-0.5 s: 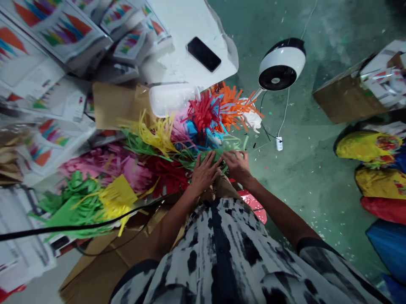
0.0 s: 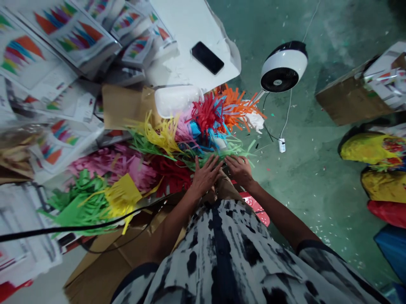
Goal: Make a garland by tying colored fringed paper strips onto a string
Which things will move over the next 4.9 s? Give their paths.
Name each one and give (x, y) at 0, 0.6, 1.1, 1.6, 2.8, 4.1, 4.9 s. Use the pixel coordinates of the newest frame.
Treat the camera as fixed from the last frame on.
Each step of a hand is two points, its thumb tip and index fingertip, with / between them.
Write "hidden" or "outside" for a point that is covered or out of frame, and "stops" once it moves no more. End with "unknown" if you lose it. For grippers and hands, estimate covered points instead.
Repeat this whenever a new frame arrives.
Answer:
green fringed paper strip: (222, 155) (215, 160) (219, 160) (215, 160) (219, 158) (215, 159) (214, 159)
left hand: (219, 174)/(224, 162) (205, 169)/(205, 170) (218, 170)/(221, 164) (208, 163)/(206, 164) (215, 171)/(220, 162) (209, 161)/(206, 162) (206, 161)/(203, 160)
right hand: (229, 166)/(223, 160) (228, 167)/(224, 164) (225, 167)/(222, 165) (225, 160)/(226, 161) (228, 166)/(222, 160) (223, 156)/(224, 157) (229, 162)/(223, 157)

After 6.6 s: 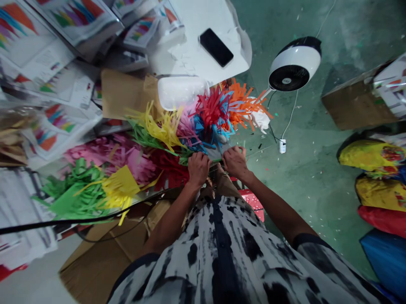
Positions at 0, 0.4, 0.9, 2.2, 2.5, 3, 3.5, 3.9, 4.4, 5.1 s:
green fringed paper strip: (216, 161) (217, 162) (217, 163) (203, 202) (192, 196) (191, 158) (183, 148) (187, 154) (188, 153) (195, 159)
left hand: (211, 161)/(208, 162) (211, 164)/(215, 161) (215, 165)/(216, 164) (207, 197)/(205, 185) (184, 178)/(185, 169) (187, 144)/(185, 146) (185, 140)/(185, 143) (185, 139)/(185, 142) (183, 143)/(183, 145) (194, 143)/(194, 145)
right hand: (223, 157)/(224, 159) (225, 158)/(224, 158) (221, 161)/(220, 163) (207, 182)/(208, 182) (190, 182)/(190, 173) (204, 142)/(194, 131) (172, 129)/(176, 127) (178, 98)/(176, 100) (177, 97)/(174, 94) (181, 104)/(182, 100)

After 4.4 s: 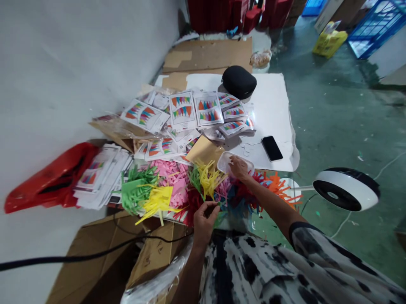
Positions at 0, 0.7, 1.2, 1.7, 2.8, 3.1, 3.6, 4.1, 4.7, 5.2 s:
green fringed paper strip: (218, 215) (221, 225) (222, 220) (222, 221) (210, 210) (209, 211) (211, 214) (213, 212) stops
left hand: (219, 207)/(218, 206) (227, 214)/(225, 213) (227, 213)/(224, 212) (228, 213)/(226, 212) (219, 206)/(219, 206) (217, 207)/(217, 207) (218, 209)/(219, 208) (221, 209)/(221, 208) (223, 209)/(219, 201) (223, 207)/(219, 205)
right hand: (231, 164)/(229, 160) (230, 168)/(232, 165) (230, 169)/(232, 164) (234, 167)/(232, 167) (223, 205)/(220, 201) (222, 207)/(218, 203) (223, 207)/(221, 205) (223, 207)/(222, 204) (228, 200)/(228, 201) (226, 205)/(226, 204)

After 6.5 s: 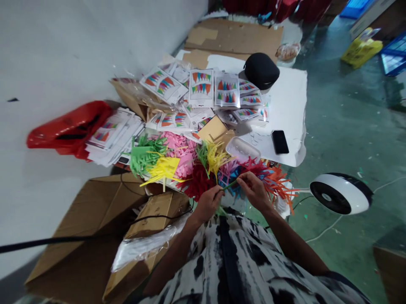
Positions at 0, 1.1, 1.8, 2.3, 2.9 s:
white string: hidden hidden (134, 244) (137, 254) (143, 250)
left hand: (222, 191)/(224, 196) (170, 239)/(176, 244) (152, 269)/(162, 269) (132, 254)/(136, 253) (127, 253)/(135, 247)
right hand: (237, 179)/(238, 181) (190, 240)/(188, 242) (137, 241)/(137, 242) (141, 257)/(145, 257) (167, 245)/(165, 245)

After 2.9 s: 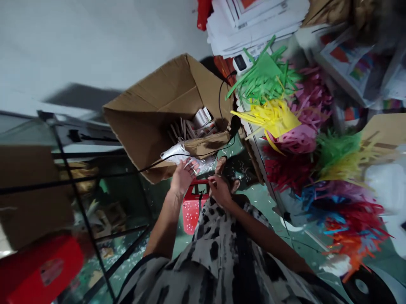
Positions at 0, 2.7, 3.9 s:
white string: (193, 168) outside (336, 254)
right hand: (211, 182)/(208, 180) outside outside

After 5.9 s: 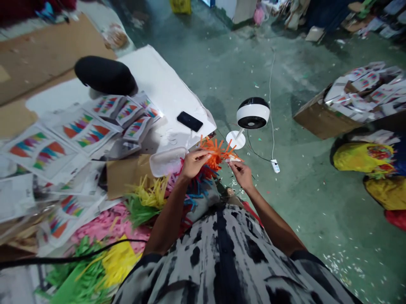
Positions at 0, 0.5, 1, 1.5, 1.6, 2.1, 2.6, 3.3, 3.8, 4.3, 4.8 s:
white string: (222, 160) (224, 157) (224, 163) (219, 176) (219, 176) (217, 178) (215, 178) (218, 179) (219, 181) (221, 184) (221, 187)
orange fringed paper strip: (216, 152) (218, 155) (219, 173) (221, 196) (220, 197) (219, 196) (213, 188) (212, 189) (212, 191) (216, 190) (219, 192)
left hand: (210, 155)/(213, 152) (211, 151)/(215, 149) (221, 164)/(221, 166) (216, 175)/(220, 173) (216, 176)/(219, 176) (216, 176)/(215, 174) (212, 173)/(212, 174) (216, 180)/(215, 178) (217, 181)/(217, 181) (217, 183)/(219, 179) (217, 186)/(221, 185)
right hand: (230, 163)/(227, 164) (229, 161)/(226, 157) (222, 169)/(218, 173) (221, 178)/(221, 184) (221, 179)/(222, 184) (219, 179)/(218, 185) (215, 182)/(212, 184) (221, 184)/(217, 181) (219, 184)/(216, 184) (221, 189)/(220, 192) (220, 191)/(219, 190)

